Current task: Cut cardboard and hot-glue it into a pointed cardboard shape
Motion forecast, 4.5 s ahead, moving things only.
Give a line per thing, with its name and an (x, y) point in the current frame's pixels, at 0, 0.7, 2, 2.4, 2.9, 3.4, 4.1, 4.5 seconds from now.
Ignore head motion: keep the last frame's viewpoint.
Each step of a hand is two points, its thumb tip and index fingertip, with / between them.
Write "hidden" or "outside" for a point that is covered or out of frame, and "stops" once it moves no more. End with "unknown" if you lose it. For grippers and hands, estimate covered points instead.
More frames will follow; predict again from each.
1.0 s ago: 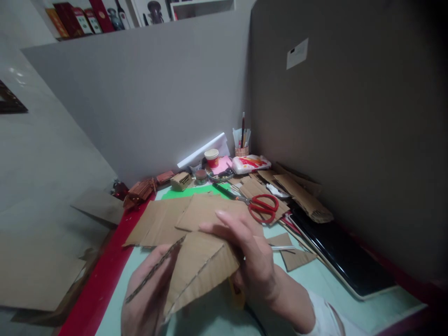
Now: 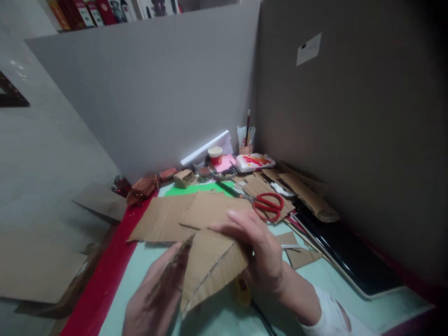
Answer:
folded pointed cardboard shape: (209, 264) (217, 250) (204, 237) (204, 240) (204, 240) (195, 237) (195, 232) (164, 234)
right hand: (227, 248)/(228, 211) (236, 232)/(243, 207) (199, 253)/(207, 260) (198, 252)/(207, 257) (203, 248)/(209, 257) (202, 247)/(214, 258) (204, 248)/(211, 265) (204, 234)/(216, 239)

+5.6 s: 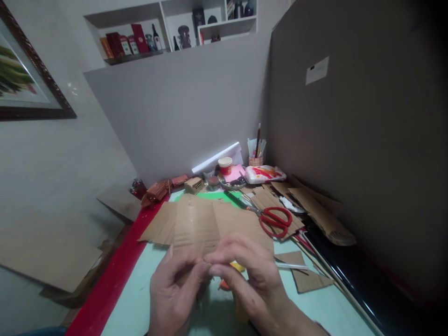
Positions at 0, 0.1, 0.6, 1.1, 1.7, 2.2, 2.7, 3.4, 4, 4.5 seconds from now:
folded pointed cardboard shape: (194, 229) (202, 228) (202, 230) (187, 228) (192, 228) (203, 229) (196, 228) (197, 227) (194, 225) (193, 226)
left hand: (208, 256)/(208, 273) (214, 258)/(216, 274) (216, 259)/(210, 283) (203, 254)/(200, 269) (205, 254)/(202, 274) (214, 251)/(210, 270) (205, 251)/(203, 267) (209, 256)/(206, 270) (215, 260)/(203, 269) (208, 268)/(198, 270)
right hand: (212, 264)/(205, 272) (218, 261)/(214, 276) (230, 259)/(227, 279) (225, 249)/(219, 266) (225, 255)/(216, 265) (223, 238)/(223, 258) (212, 250)/(214, 262) (215, 245)/(221, 261) (208, 257)/(213, 274) (206, 268)/(195, 280)

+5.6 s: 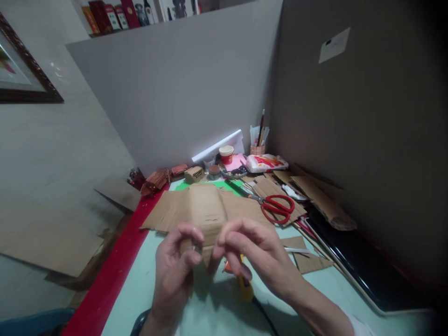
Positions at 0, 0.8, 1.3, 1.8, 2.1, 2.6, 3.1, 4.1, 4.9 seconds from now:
folded pointed cardboard shape: (207, 217) (211, 216) (197, 220) (177, 235) (190, 257) (205, 268) (216, 258) (203, 247) (215, 244)
left hand: (201, 247)/(199, 241) (221, 262)/(210, 244) (173, 231)/(179, 220) (132, 245)/(148, 225) (130, 248)/(155, 228) (153, 259)/(175, 218) (169, 255)/(187, 234) (187, 217)/(188, 210) (197, 219)/(203, 207)
right hand: (224, 231)/(223, 249) (224, 256)/(222, 270) (279, 224)/(293, 260) (361, 268)/(345, 250) (331, 251)/(316, 249) (298, 224)/(283, 221) (288, 208)/(279, 209) (226, 274)/(213, 241) (238, 247)/(230, 238)

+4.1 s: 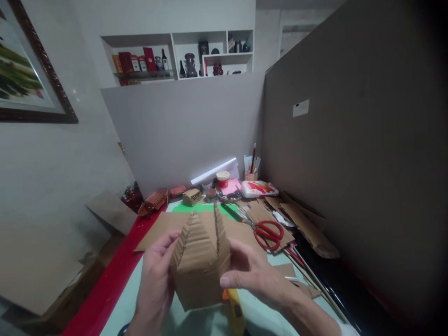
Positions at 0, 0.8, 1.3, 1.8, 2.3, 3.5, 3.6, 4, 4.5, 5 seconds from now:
folded pointed cardboard shape: (200, 266) (210, 266) (211, 264) (212, 254) (222, 246) (205, 249) (207, 250) (211, 259) (210, 261) (206, 274)
left hand: (187, 238)/(187, 231) (195, 241)/(201, 230) (201, 239)/(204, 231) (194, 240)/(194, 238) (194, 240)/(188, 247) (198, 244)/(189, 223) (201, 244)/(192, 225) (206, 245)/(197, 233) (209, 246)/(200, 237) (202, 250)/(200, 242)
right hand: (218, 288)/(209, 260) (229, 268)/(223, 261) (231, 263)/(226, 260) (233, 255)/(227, 255) (241, 244)/(232, 242) (225, 238)/(224, 257) (223, 238)/(228, 260) (219, 257)/(230, 273) (219, 257)/(233, 273) (216, 271)/(233, 280)

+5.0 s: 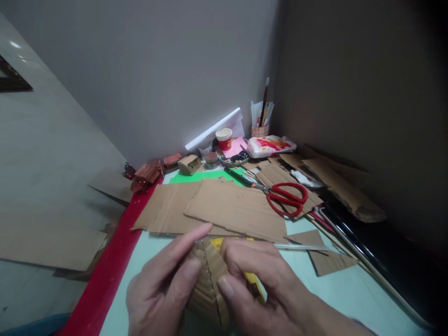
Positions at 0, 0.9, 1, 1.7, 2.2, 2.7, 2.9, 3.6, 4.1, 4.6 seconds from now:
folded pointed cardboard shape: (208, 285) (201, 283) (201, 282) (205, 284) (203, 284) (202, 275) (211, 280) (196, 278) (188, 274) (157, 296)
left hand: (198, 247)/(197, 229) (194, 241)/(198, 240) (192, 242)/(195, 240) (189, 240)/(197, 245) (191, 239)/(195, 244) (188, 238)/(184, 214) (197, 272)/(185, 217) (219, 313)/(192, 308) (201, 291)/(180, 302) (170, 312)/(143, 317)
right hand: (224, 277)/(255, 295) (209, 284)/(233, 288) (210, 284)/(235, 298) (214, 285)/(249, 300) (210, 287)/(244, 300) (213, 281)/(243, 305) (222, 270)/(245, 294) (209, 276)/(249, 294) (201, 263)/(215, 253) (170, 276)/(186, 276)

